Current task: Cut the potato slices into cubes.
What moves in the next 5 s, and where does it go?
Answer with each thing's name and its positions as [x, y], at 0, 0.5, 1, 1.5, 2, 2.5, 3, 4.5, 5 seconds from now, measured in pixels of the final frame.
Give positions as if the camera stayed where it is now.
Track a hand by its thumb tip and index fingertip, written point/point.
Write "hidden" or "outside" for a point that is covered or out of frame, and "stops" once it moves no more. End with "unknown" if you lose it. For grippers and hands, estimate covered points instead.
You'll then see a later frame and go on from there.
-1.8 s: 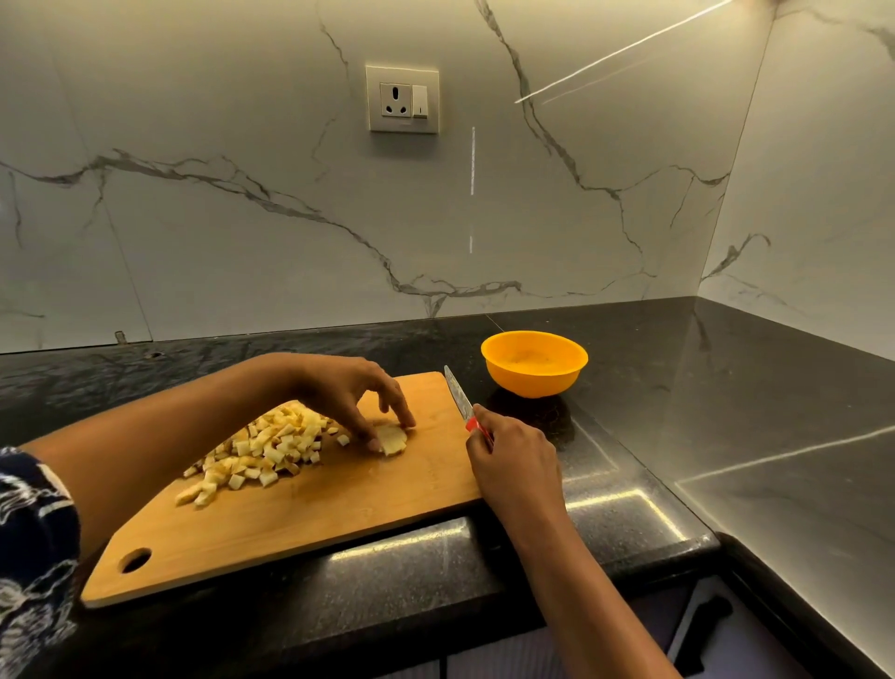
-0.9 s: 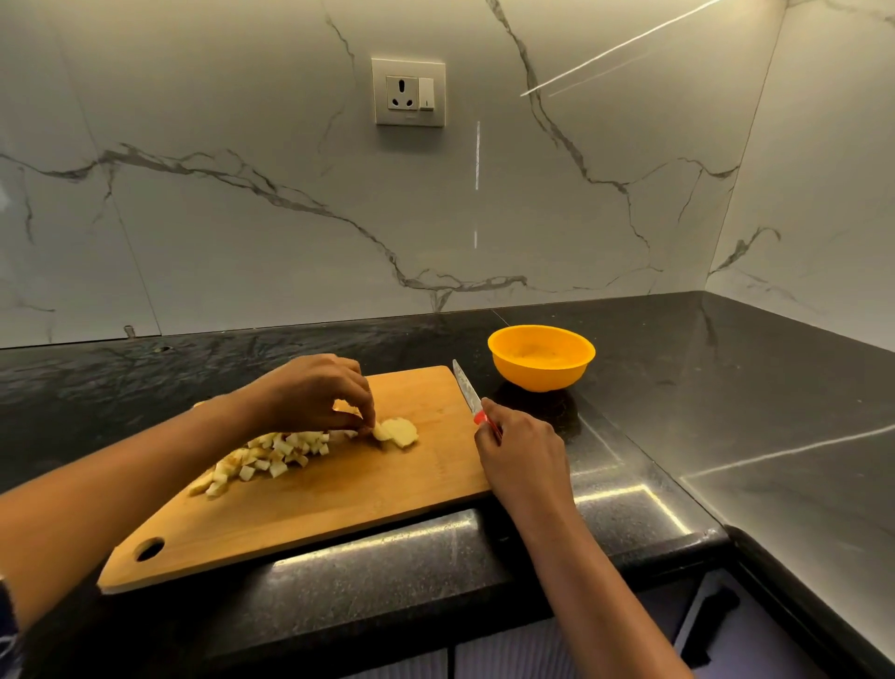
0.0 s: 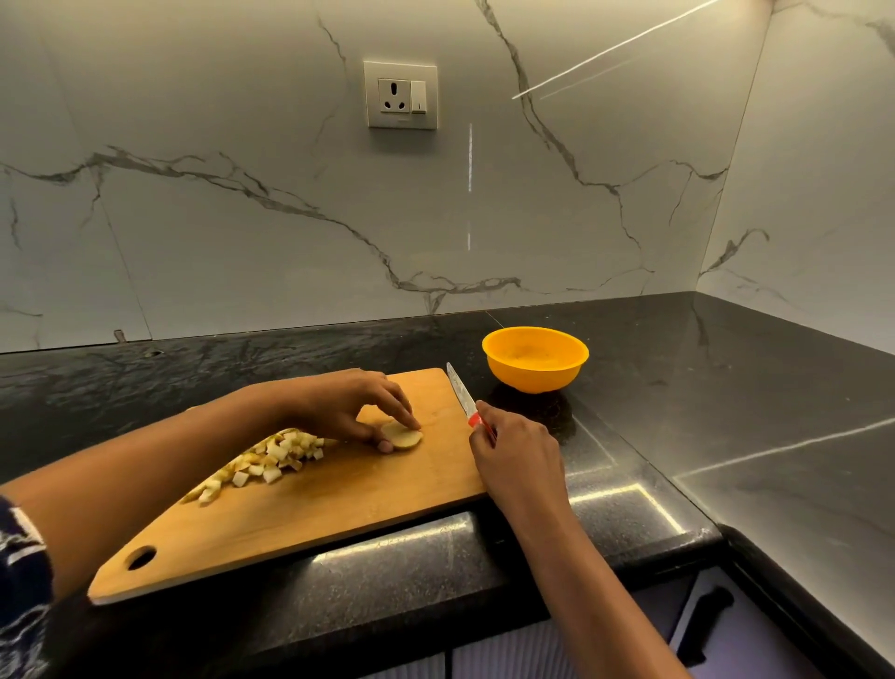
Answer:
red-handled knife: [471, 412] [464, 426] [453, 451] [436, 462] [421, 458] [421, 458] [426, 459] [390, 453] [395, 464]
round potato slice: [400, 435] [383, 437] stops
left hand: [395, 445]/[425, 427] [395, 444]/[368, 394] [357, 462]/[349, 398] [397, 466]/[365, 411] [368, 444]/[364, 411] [370, 438]/[366, 407] [371, 455]/[381, 443] [364, 465]/[385, 433] [365, 464]/[382, 435]
right hand: [478, 411]/[482, 380] [468, 424]/[461, 404] [457, 448]/[447, 421] [438, 455]/[426, 430] [418, 452]/[410, 431] [422, 451]/[416, 433] [428, 456]/[415, 428] [390, 456]/[381, 433] [397, 459]/[386, 427]

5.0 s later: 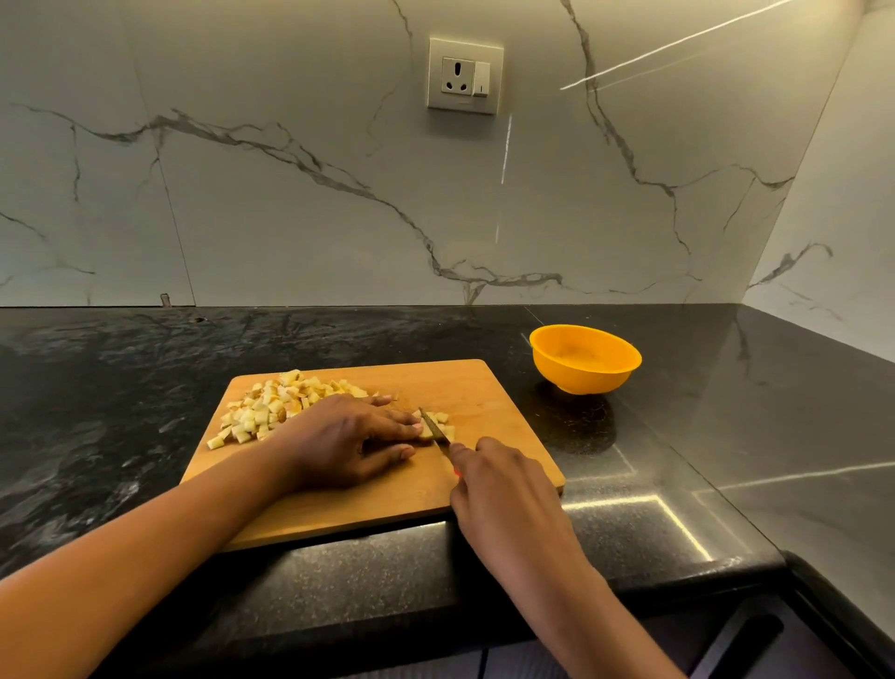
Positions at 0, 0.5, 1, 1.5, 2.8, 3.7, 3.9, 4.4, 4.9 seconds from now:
red-handled knife: [449, 454] [445, 448] [425, 433] [443, 453] [502, 394] [500, 403] [500, 404] [494, 405] [590, 293]
left hand: [418, 450]/[431, 422] [403, 430]/[402, 396] [411, 433]/[414, 419] [400, 439]/[410, 422] [477, 456]/[485, 409] [365, 371]/[345, 373] [391, 393]/[377, 377] [385, 408]/[391, 393] [345, 379]/[356, 362]
right hand: [452, 449]/[439, 415] [439, 435]/[429, 398] [422, 450]/[415, 435] [440, 445]/[432, 412] [503, 398]/[501, 366] [502, 408]/[504, 373] [501, 408]/[503, 374] [493, 412]/[504, 374] [582, 303]/[574, 333]

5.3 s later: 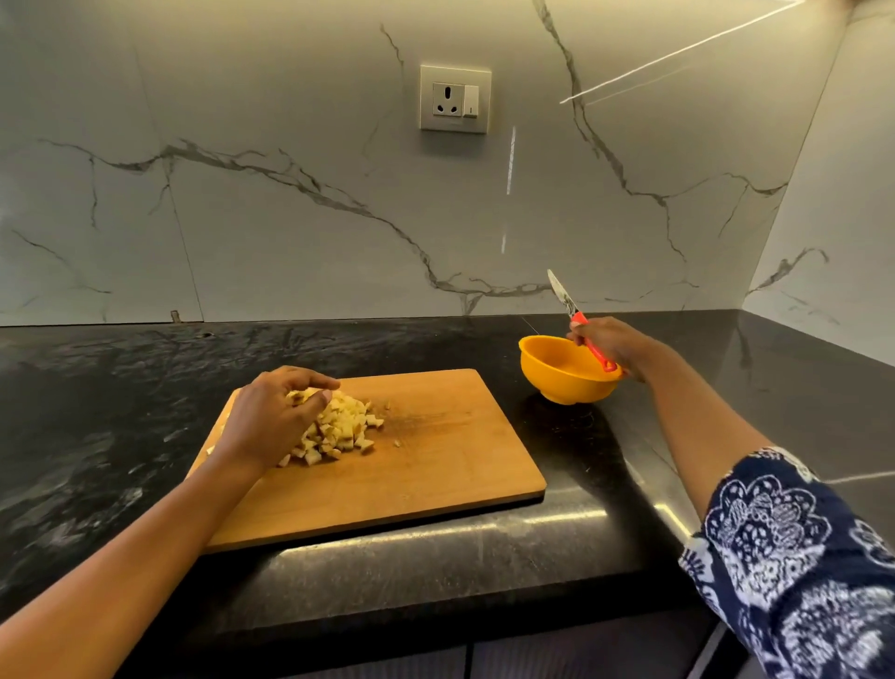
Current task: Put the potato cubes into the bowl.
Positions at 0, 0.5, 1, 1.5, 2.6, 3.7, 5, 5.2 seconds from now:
red-handled knife: [576, 314] [555, 313] [466, 404] [477, 397] [495, 398] [514, 334] [550, 408] [484, 392]
wooden cutting board: [364, 448] [364, 448] [354, 444] [354, 446] [346, 450] [336, 424] [429, 410] [419, 405]
orange plastic bowl: [569, 370] [562, 398] [590, 401] stops
pile of potato cubes: [329, 424] [329, 424] [329, 424] [329, 424] [285, 425] [264, 394] [378, 374] [365, 367]
left hand: [326, 388]/[336, 379] [283, 365]/[299, 357] [193, 390]/[211, 413] [127, 400]/[175, 425] [110, 463]/[184, 471] [141, 465]/[185, 455] [277, 405]/[299, 405] [264, 398]/[282, 398]
right hand: [571, 322]/[572, 350] [550, 325]/[551, 358] [458, 416]/[464, 428] [469, 409]/[471, 422] [487, 406]/[477, 437] [508, 339]/[503, 380] [558, 399]/[544, 394] [498, 383]/[490, 381]

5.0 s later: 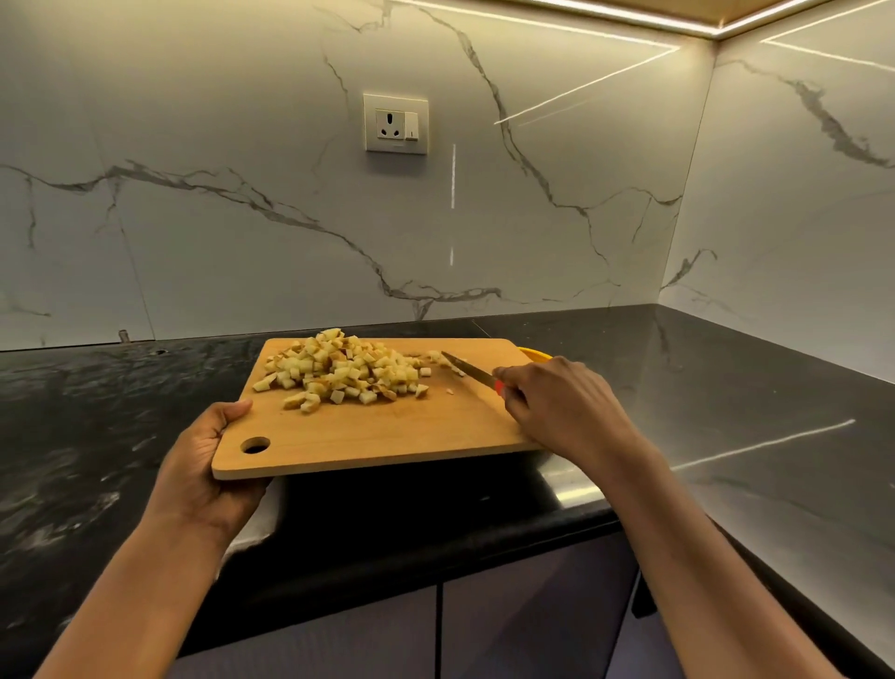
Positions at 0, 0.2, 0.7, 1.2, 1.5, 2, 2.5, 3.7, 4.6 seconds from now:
red-handled knife: [492, 382] [437, 373] [471, 373] [544, 359] [349, 376] [440, 376] [451, 382] [504, 348] [437, 350]
wooden cutting board: [392, 396] [383, 393] [357, 389] [358, 386] [373, 387] [370, 390] [370, 391] [371, 391] [361, 398]
pile of potato cubes: [343, 370] [330, 365] [305, 360] [306, 360] [309, 358] [313, 362] [314, 362] [311, 368] [298, 375]
left hand: [255, 396]/[275, 396] [243, 391]/[260, 390] [220, 383]/[233, 384] [224, 379]/[237, 379] [234, 382]/[248, 387] [228, 384]/[245, 387] [230, 384]/[248, 388] [224, 398]/[236, 403] [211, 406]/[223, 408]
right hand: [498, 373]/[488, 372] [448, 364]/[442, 364] [486, 362]/[479, 367] [551, 355]/[543, 362] [367, 377]/[351, 361] [451, 370]/[436, 361] [458, 377]/[451, 369] [512, 343]/[509, 348] [444, 348]/[437, 341]

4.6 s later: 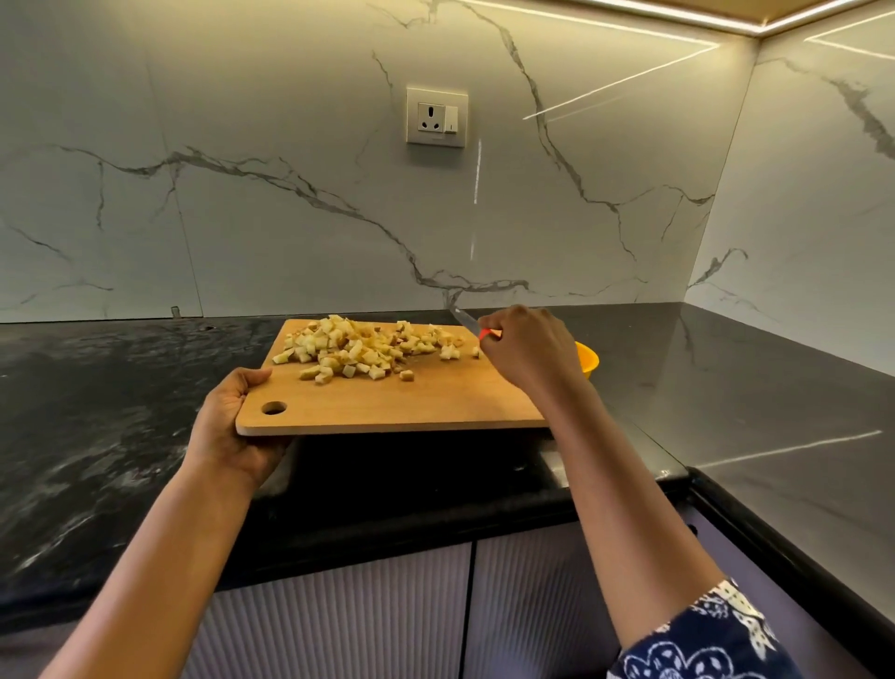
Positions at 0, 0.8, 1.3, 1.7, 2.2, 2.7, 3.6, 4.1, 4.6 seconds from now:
red-handled knife: [480, 330] [509, 359] [530, 363] [564, 358] [578, 355] [421, 334] [557, 349] [362, 325] [461, 348]
wooden cutting board: [406, 372] [421, 369] [423, 367] [418, 368] [412, 371] [412, 373] [425, 375] stops
pile of potato cubes: [350, 349] [359, 342] [362, 339] [358, 340] [350, 344] [349, 342] [362, 344] [341, 340] [373, 342]
left hand: [278, 370]/[287, 373] [288, 359]/[297, 363] [293, 354]/[302, 360] [288, 355]/[297, 361] [278, 360]/[289, 364] [280, 360]/[286, 368] [291, 360]/[303, 365] [311, 353]/[313, 359] [299, 356]/[312, 358]
right hand: [487, 327]/[479, 322] [520, 355]/[507, 342] [540, 359]/[526, 343] [570, 355]/[562, 344] [584, 353]/[574, 357] [430, 334]/[425, 335] [573, 350]/[570, 352] [376, 321]/[365, 311] [465, 347]/[458, 340]

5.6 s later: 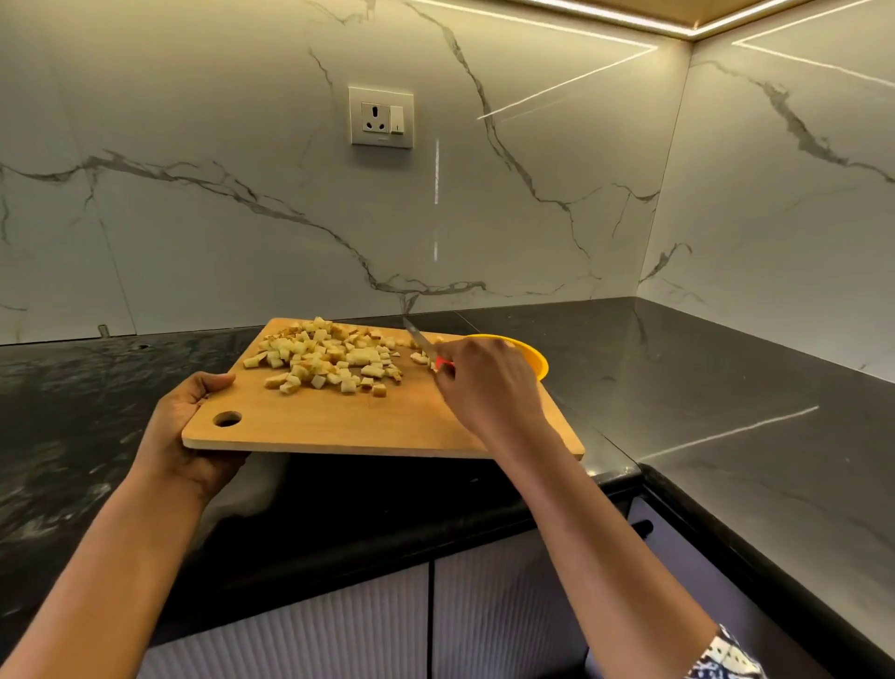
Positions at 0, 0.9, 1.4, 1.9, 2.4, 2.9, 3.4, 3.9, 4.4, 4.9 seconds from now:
red-handled knife: [436, 358] [308, 334] [426, 362] [437, 373] [451, 374] [508, 365] [524, 352] [526, 355] [556, 359] [418, 352]
wooden cutting board: [380, 386] [391, 388] [387, 388] [381, 387] [364, 391] [366, 386] [356, 385] [356, 389] [361, 390] [425, 400]
pile of potato cubes: [324, 357] [298, 357] [323, 358] [318, 360] [301, 362] [305, 357] [294, 358] [291, 360] [296, 358] [359, 360]
left hand: [244, 376]/[255, 380] [256, 379]/[257, 383] [250, 377]/[261, 382] [241, 379]/[250, 385] [214, 377]/[228, 381] [219, 370]/[231, 374] [208, 370]/[223, 376] [198, 373]/[210, 377] [211, 374]/[220, 377] [281, 375]/[283, 381]
right hand: [440, 354]/[433, 348] [325, 341]/[318, 338] [426, 358]/[424, 347] [444, 366]/[429, 347] [457, 367]/[440, 348] [515, 363]/[504, 350] [531, 350]/[521, 340] [537, 355]/[534, 363] [561, 356]/[549, 355] [428, 346]/[419, 343]

